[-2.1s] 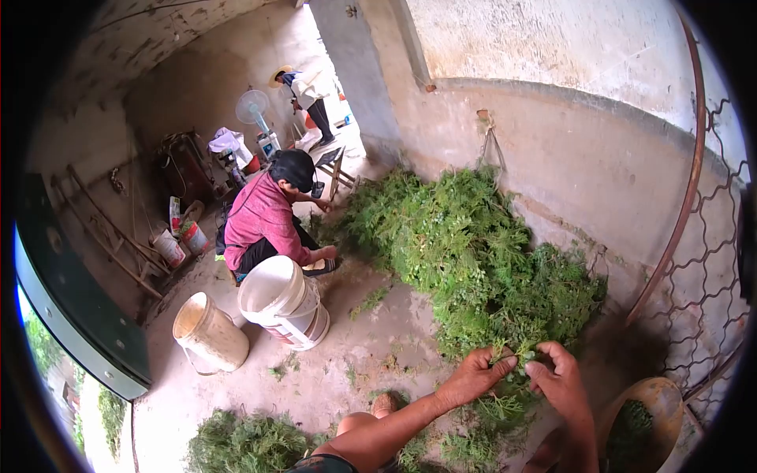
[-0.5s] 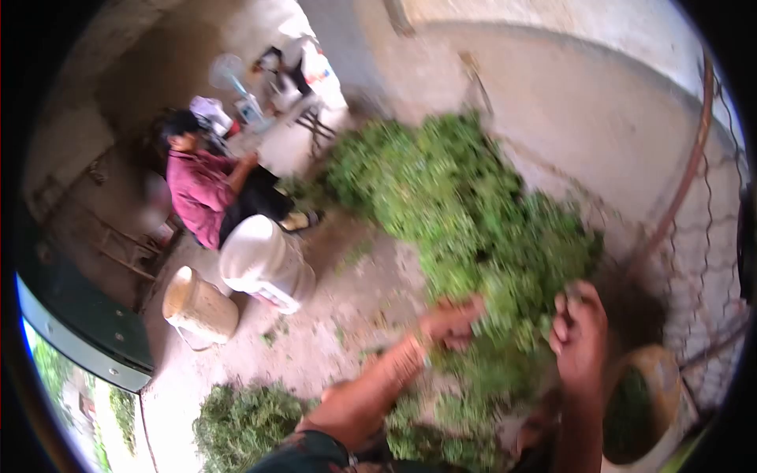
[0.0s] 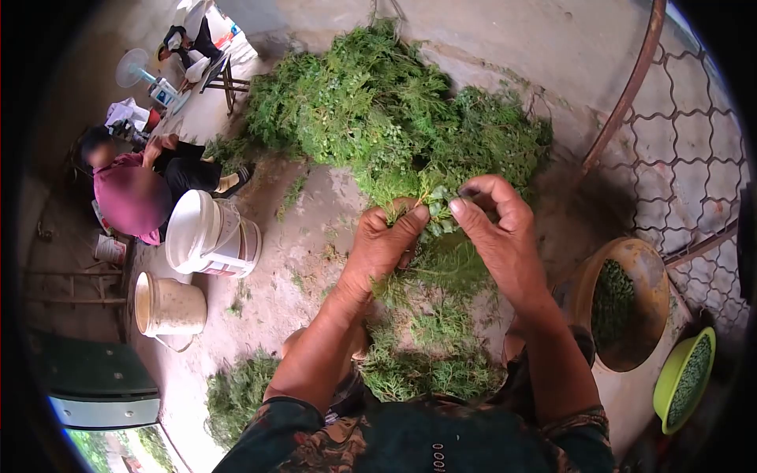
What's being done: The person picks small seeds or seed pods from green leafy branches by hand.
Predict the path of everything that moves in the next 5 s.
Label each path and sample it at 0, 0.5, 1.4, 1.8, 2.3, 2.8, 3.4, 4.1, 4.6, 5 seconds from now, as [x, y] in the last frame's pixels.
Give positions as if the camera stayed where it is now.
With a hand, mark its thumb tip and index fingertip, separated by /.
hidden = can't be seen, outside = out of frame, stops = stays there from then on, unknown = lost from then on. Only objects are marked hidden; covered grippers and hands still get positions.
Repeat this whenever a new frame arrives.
green cypress branch: [435, 242] [443, 243] [432, 237] [420, 233] [418, 249] [410, 244] [406, 239] [416, 234] [397, 241] [404, 253]
handful of green seed pods: [471, 199] [546, 169] [525, 196] [505, 206] [477, 219] [449, 232] [448, 224] [451, 229] [453, 232] [448, 239]
left hand: [424, 209]/[423, 225] [426, 213]/[424, 221] [412, 200]/[418, 213] [421, 200]/[427, 213] [427, 221]/[435, 223] [408, 212]/[402, 229] [391, 197]/[403, 203] [440, 228]/[434, 214] [406, 209]/[405, 215] [411, 210]/[401, 240]
right hand: [453, 207]/[460, 197] [542, 168]/[532, 171] [532, 165]/[515, 173] [434, 213]/[437, 217] [438, 214]/[442, 211] [451, 210]/[435, 209] [464, 195]/[452, 211] [451, 210]/[446, 226] [449, 206]/[444, 213] [423, 228]/[419, 227]

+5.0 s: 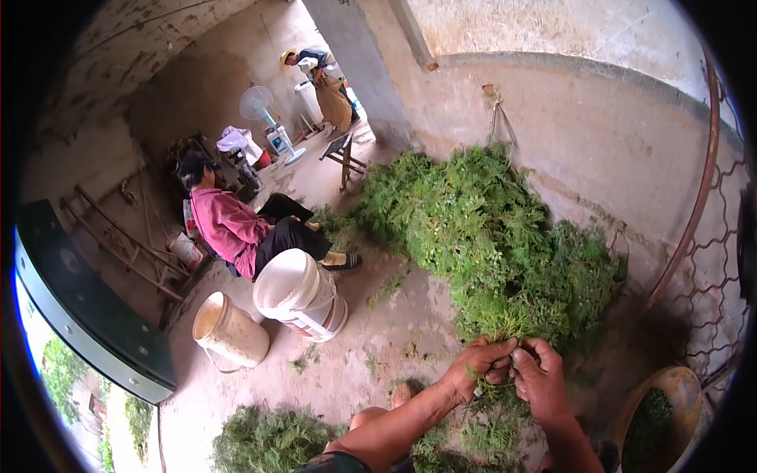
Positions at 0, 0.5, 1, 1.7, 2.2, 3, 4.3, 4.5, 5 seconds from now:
green cypress branch: [499, 367] [502, 365] [497, 367] [481, 354] [473, 346] [503, 364] [567, 316] [551, 335] [531, 347]
handful of green seed pods: [534, 361] [529, 367] [523, 373] [516, 378] [528, 389] hidden hidden hidden hidden
left hand: [513, 336]/[500, 356] [512, 338]/[507, 341] [510, 334]/[507, 346] [480, 316]/[478, 322] [456, 300]/[463, 307] [463, 309]/[472, 317] [528, 347]/[523, 342] [523, 327]/[524, 334] [523, 333]/[514, 346]
right hand: [519, 351]/[515, 349] [512, 355]/[515, 360] [521, 350]/[518, 361] [519, 349]/[509, 363] [526, 360]/[515, 376] [667, 412]/[675, 407] [551, 341]/[547, 350] [521, 355]/[514, 356] [557, 356]/[562, 349]

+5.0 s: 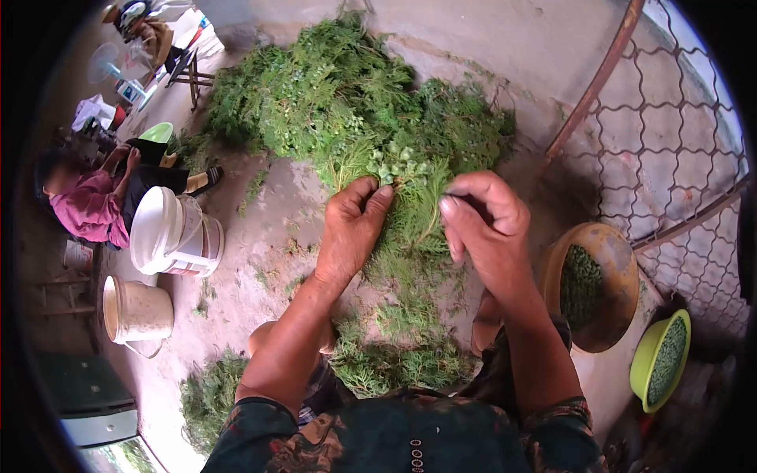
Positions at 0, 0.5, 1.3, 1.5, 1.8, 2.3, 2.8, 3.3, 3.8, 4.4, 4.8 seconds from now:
green cypress branch: [405, 203] [404, 229] [402, 257] [396, 247] [402, 234] [405, 248] [409, 257] [403, 284] [394, 280] [411, 271] [411, 272]
handful of green seed pods: hidden [420, 196] [445, 210] [495, 179] [480, 208] [445, 214] [458, 221] [450, 232] [464, 202] [444, 218] hidden
left hand: [387, 187]/[381, 207] [412, 222]/[407, 231] [406, 213]/[411, 225] [380, 200]/[385, 207] [403, 206]/[395, 225] [409, 223]/[410, 216] [408, 226]/[409, 226] [411, 235]/[415, 235] [397, 215]/[398, 217] [426, 224]/[424, 220] [423, 233]/[420, 215]
right hand: [440, 207]/[444, 196] [411, 214]/[425, 188] [437, 206]/[438, 190] [521, 168]/[489, 155] [482, 175]/[468, 186] [416, 215]/[425, 198] [466, 176]/[454, 205] [457, 186]/[444, 210] [474, 178]/[458, 189] [452, 193]/[438, 202] [443, 193]/[434, 201]

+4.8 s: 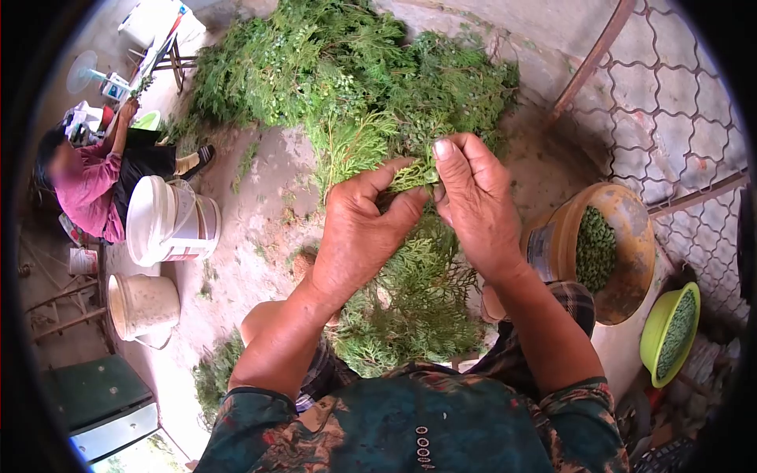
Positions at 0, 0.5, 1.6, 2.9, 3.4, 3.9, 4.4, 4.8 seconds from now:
green cypress branch: [408, 242] [421, 227] [411, 238] [396, 238] [347, 240] [363, 265] [340, 255] [394, 253]
handful of green seed pods: hidden hidden hidden hidden [509, 145] [436, 211] [449, 189] [445, 186]
left hand: [420, 195]/[415, 174] [422, 187]/[423, 187] [431, 187]/[426, 179] [404, 193]/[406, 185] [352, 152]/[353, 152] [359, 156]/[382, 160] [351, 160]/[372, 161] [366, 154]/[379, 160]
right hand: [441, 146]/[431, 156] [458, 138]/[445, 173] [427, 145]/[430, 175] [415, 173]/[410, 162] [523, 108]/[508, 113] [413, 170]/[402, 159] [446, 151]/[427, 157] [433, 159]/[421, 166]

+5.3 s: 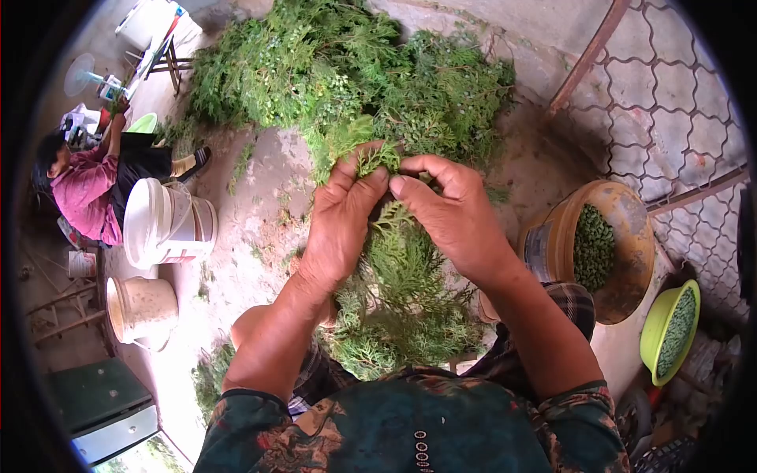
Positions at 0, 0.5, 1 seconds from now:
green cypress branch: [393, 236] [326, 235] [392, 242]
handful of green seed pods: [431, 182] [451, 191] [452, 197]
left hand: [378, 163]/[387, 148] [332, 138]/[366, 141] [373, 146]/[380, 144]
right hand: [400, 183]/[396, 187] [449, 158]/[433, 165] [445, 170]/[426, 172]

